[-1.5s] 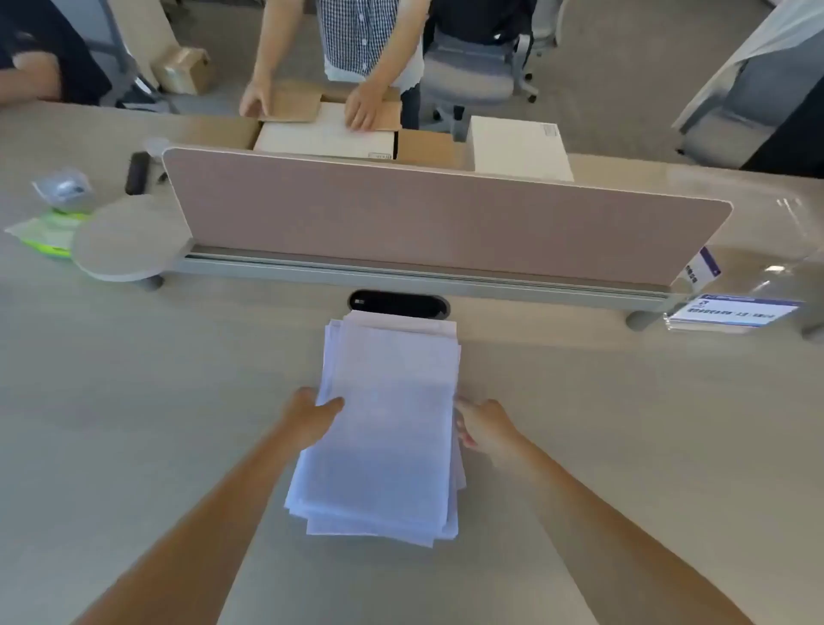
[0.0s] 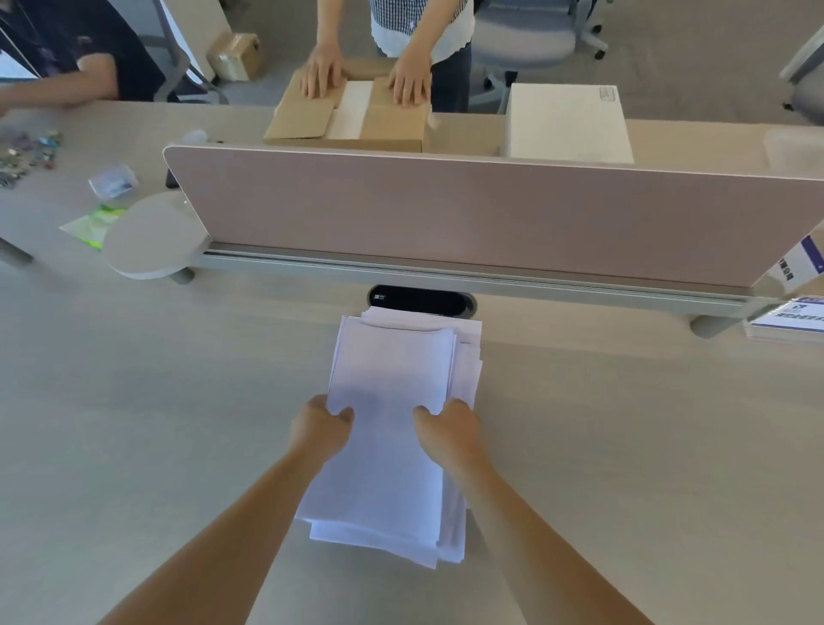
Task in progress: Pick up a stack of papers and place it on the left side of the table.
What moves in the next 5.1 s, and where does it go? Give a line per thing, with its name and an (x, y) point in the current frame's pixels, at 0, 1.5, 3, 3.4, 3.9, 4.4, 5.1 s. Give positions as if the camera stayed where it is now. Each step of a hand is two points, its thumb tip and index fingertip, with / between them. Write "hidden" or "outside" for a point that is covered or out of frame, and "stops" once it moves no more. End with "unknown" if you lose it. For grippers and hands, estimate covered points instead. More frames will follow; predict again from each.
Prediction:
stack of white papers: (384, 428) outside outside outside outside outside outside
left hand: (348, 409)/(340, 402) outside outside outside outside outside outside
right hand: (426, 410)/(438, 425) outside outside outside outside outside outside

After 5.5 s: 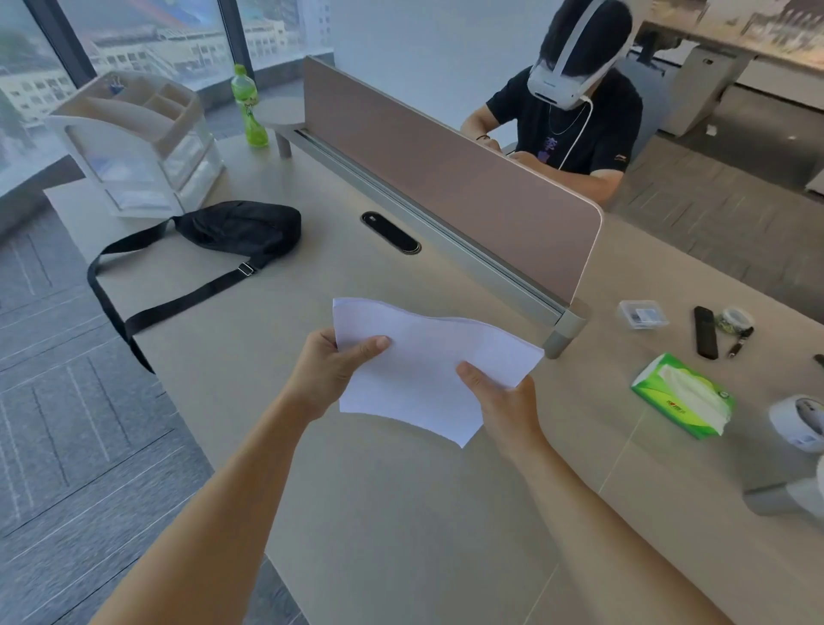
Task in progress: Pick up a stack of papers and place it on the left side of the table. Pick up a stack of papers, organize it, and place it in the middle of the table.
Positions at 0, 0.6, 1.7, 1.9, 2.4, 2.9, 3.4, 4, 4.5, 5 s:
stack of white papers: (422, 370) (477, 297) (328, 281) (331, 279) (343, 273) (364, 275) stops
left hand: (391, 340)/(388, 338) (389, 351)/(367, 365) (276, 275)/(282, 284) (283, 273)/(285, 283) (299, 260)/(297, 279) (419, 296)/(420, 311) outside unknown
right hand: (457, 366)/(460, 356) (569, 292)/(582, 290) (377, 271)/(369, 268) (378, 273)/(370, 270) (405, 278)/(406, 286) (526, 330)/(528, 347) outside unknown

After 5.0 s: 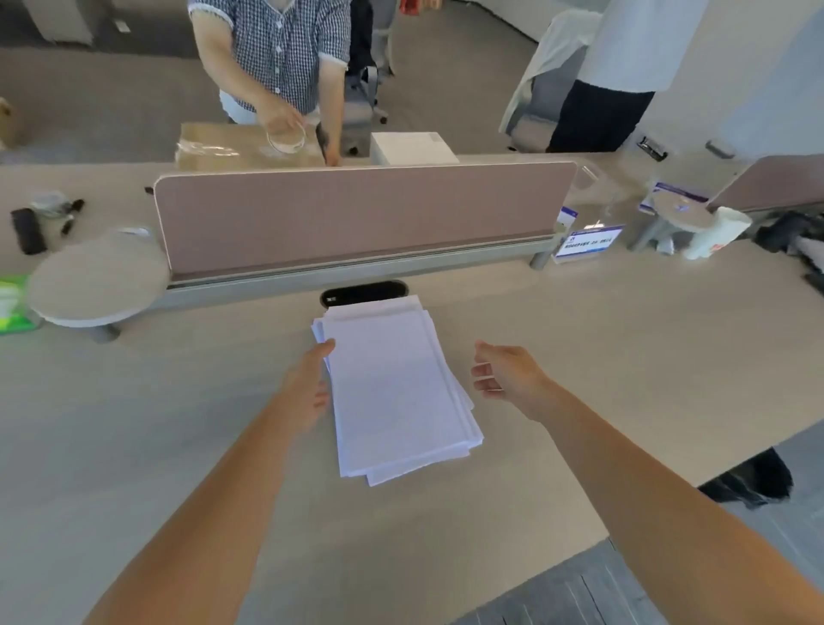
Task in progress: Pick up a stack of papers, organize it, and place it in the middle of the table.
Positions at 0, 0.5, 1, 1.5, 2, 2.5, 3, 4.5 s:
stack of white papers: (394, 390) (392, 388) (391, 381) (381, 386) (364, 340) (267, 334) (149, 469) (133, 475)
left hand: (338, 344)/(333, 365) (346, 364)/(334, 389) (354, 367)/(349, 384) (351, 383)/(352, 389) (331, 317)/(320, 332) (227, 365)/(217, 368) (96, 513)/(86, 481) (70, 509)/(66, 485)
right hand: (475, 346)/(477, 363) (435, 356)/(444, 380) (430, 361)/(445, 365) (420, 376)/(411, 373) (403, 329)/(388, 312) (315, 304)/(306, 304) (203, 441)/(202, 429) (183, 433)/(169, 412)

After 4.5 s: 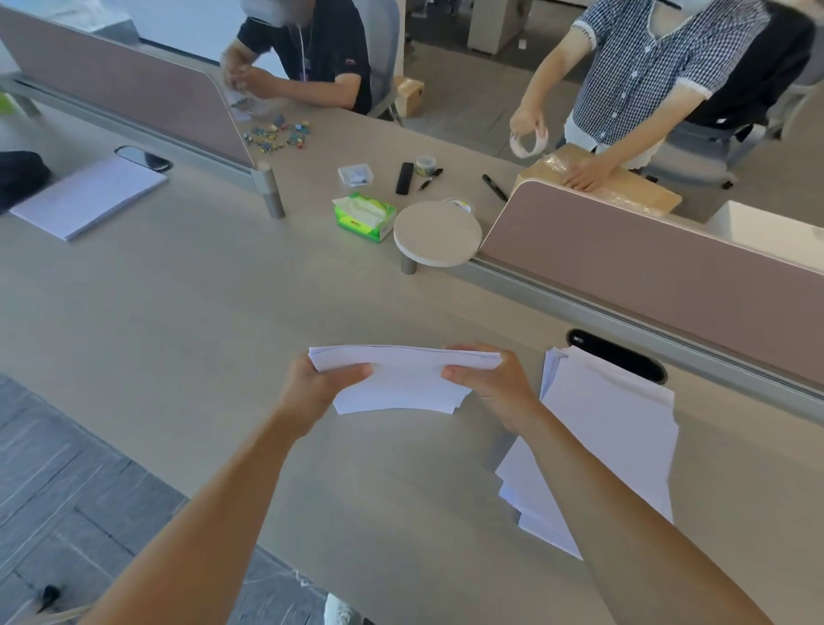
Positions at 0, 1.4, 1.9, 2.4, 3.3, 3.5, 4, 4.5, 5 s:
stack of white papers: (403, 378) (393, 374) (399, 365) (394, 364) (362, 325) (340, 323) (295, 272) (203, 219) (229, 260)
left hand: (369, 372)/(373, 356) (368, 364)/(370, 351) (371, 355)/(367, 343) (369, 359)/(374, 345) (286, 352)/(283, 364) (234, 349)/(238, 366) (138, 294)/(168, 312) (86, 208)/(76, 237) (146, 251)/(137, 259)
right hand: (442, 373)/(445, 353) (429, 348)/(438, 320) (433, 346)/(436, 338) (431, 352)/(432, 338) (382, 310)/(384, 298) (329, 303)/(329, 295) (238, 236)/(231, 231) (153, 208)/(142, 200) (187, 252)/(178, 247)

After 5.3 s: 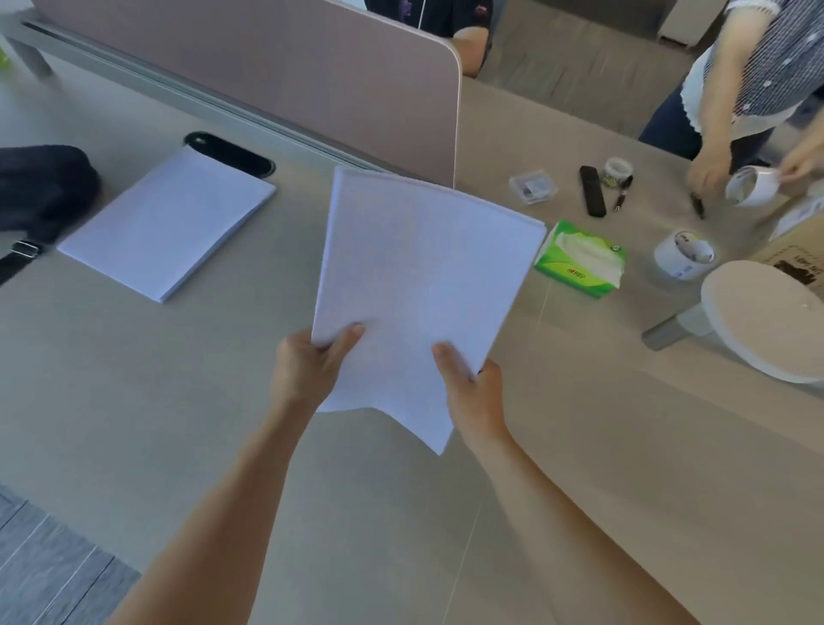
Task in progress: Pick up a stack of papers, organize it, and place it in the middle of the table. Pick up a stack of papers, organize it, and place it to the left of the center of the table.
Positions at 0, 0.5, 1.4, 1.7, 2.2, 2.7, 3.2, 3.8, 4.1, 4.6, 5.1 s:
stack of white papers: (412, 299) (426, 363) (392, 318) stops
left hand: (359, 330)/(327, 365) (403, 338)/(375, 360) (562, 451)/(516, 452) outside outside outside outside outside outside outside outside
right hand: (435, 349)/(434, 350) (475, 367)/(469, 378) (762, 518)/(760, 555) outside outside outside outside outside outside outside outside

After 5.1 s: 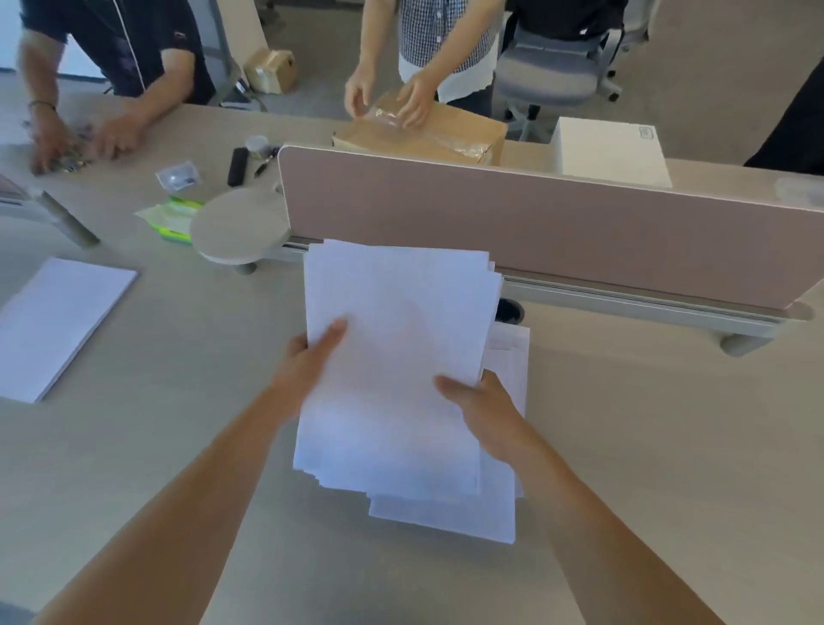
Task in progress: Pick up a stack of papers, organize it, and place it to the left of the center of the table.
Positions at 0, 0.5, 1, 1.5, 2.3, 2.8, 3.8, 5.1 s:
stack of white papers: (397, 367) (191, 382) (128, 439) (137, 430) (151, 416) (152, 415) (174, 408) (162, 419)
left hand: (344, 325)/(348, 340) (89, 389)/(94, 408) (32, 433)/(27, 429) (12, 430)/(59, 407) (76, 418)/(94, 403) (88, 421)/(99, 411) (70, 432)/(98, 404) (94, 400)/(74, 397)
right hand: (434, 375)/(431, 370) (201, 405)/(195, 390) (125, 450)/(123, 443) (127, 427)/(150, 406) (159, 372)/(218, 351) (138, 400)/(161, 327) (173, 397)/(247, 336) (157, 396)/(160, 392)

